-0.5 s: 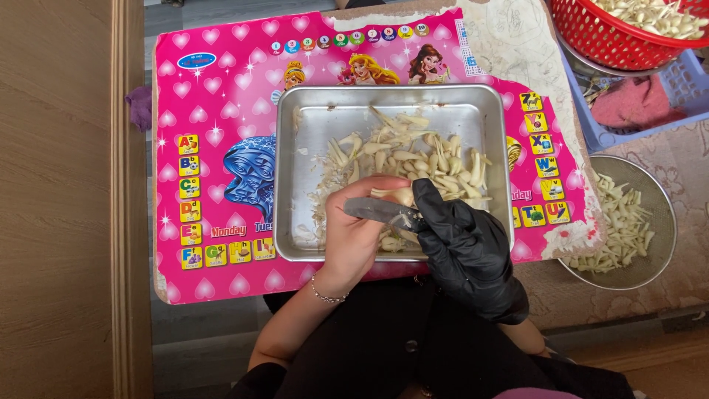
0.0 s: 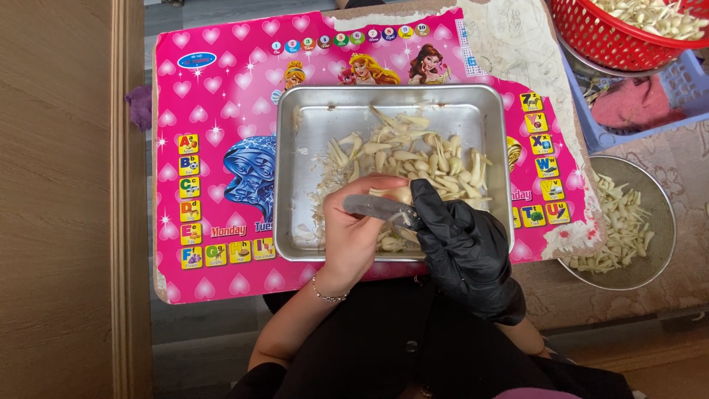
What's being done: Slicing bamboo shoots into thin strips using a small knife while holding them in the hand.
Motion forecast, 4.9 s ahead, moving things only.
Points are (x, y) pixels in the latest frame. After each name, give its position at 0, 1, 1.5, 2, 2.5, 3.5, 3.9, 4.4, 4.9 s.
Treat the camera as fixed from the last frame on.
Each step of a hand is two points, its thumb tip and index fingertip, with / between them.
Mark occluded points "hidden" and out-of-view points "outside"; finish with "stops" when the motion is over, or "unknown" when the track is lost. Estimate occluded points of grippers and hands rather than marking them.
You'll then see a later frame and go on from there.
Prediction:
small knife with yellow handle: (399, 213) (401, 218) (402, 220) (408, 217) (399, 211) (409, 209) (409, 210) (407, 209) (442, 184)
pale bamboo shoot piece: (397, 195) (399, 199) (405, 203) (416, 205) (406, 198) (408, 195) (404, 195) (405, 194) (402, 187)
left hand: (400, 190)/(401, 181) (402, 194)/(403, 186) (407, 198)/(409, 192) (421, 205)/(423, 195) (410, 195)/(412, 189) (405, 188)/(412, 186) (407, 192)/(415, 190) (406, 188)/(412, 188) (408, 189)/(411, 172)
right hand: (419, 223)/(428, 195) (425, 226)/(437, 197) (423, 227)/(438, 199) (420, 220)/(437, 190) (429, 213)/(446, 184) (414, 236)/(429, 188) (405, 243)/(420, 195) (404, 256)/(424, 202) (451, 202)/(444, 173)

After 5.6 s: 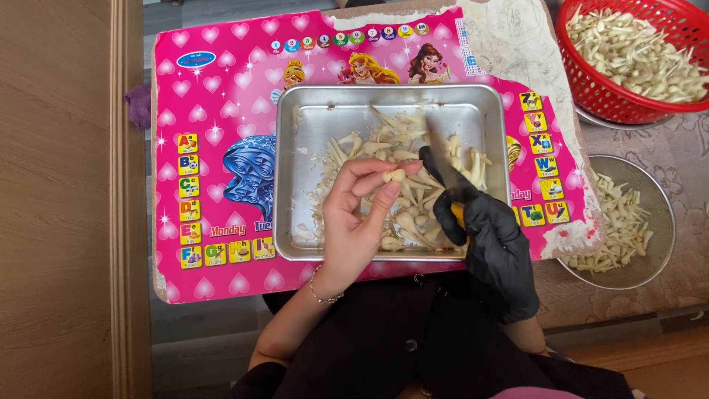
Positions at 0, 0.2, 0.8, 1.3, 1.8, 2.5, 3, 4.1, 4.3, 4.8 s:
small knife with yellow handle: (449, 177) (423, 199) (396, 209) (402, 217) (406, 206) (399, 209) (409, 213) (429, 205) (410, 211) (414, 200)
pale bamboo shoot piece: (394, 175) (399, 181) (406, 196) (408, 204) (407, 200) (405, 194) (409, 196) (412, 208) stops
left hand: (401, 184)/(399, 166) (406, 188)/(398, 163) (401, 188)/(408, 185) (396, 195)/(411, 196) (404, 201)/(415, 211) (382, 186)/(405, 184) (398, 188)/(406, 191) (406, 200)/(415, 205) (400, 200)/(406, 217) (404, 196)/(405, 202)
right hand: (445, 207)/(443, 187) (434, 213)/(438, 191) (421, 228)/(433, 197) (429, 226)/(440, 199) (427, 219)/(433, 196) (440, 215)/(423, 184) (428, 238)/(433, 194) (436, 229)/(430, 197) (426, 228)/(423, 194) (427, 222)/(425, 190)

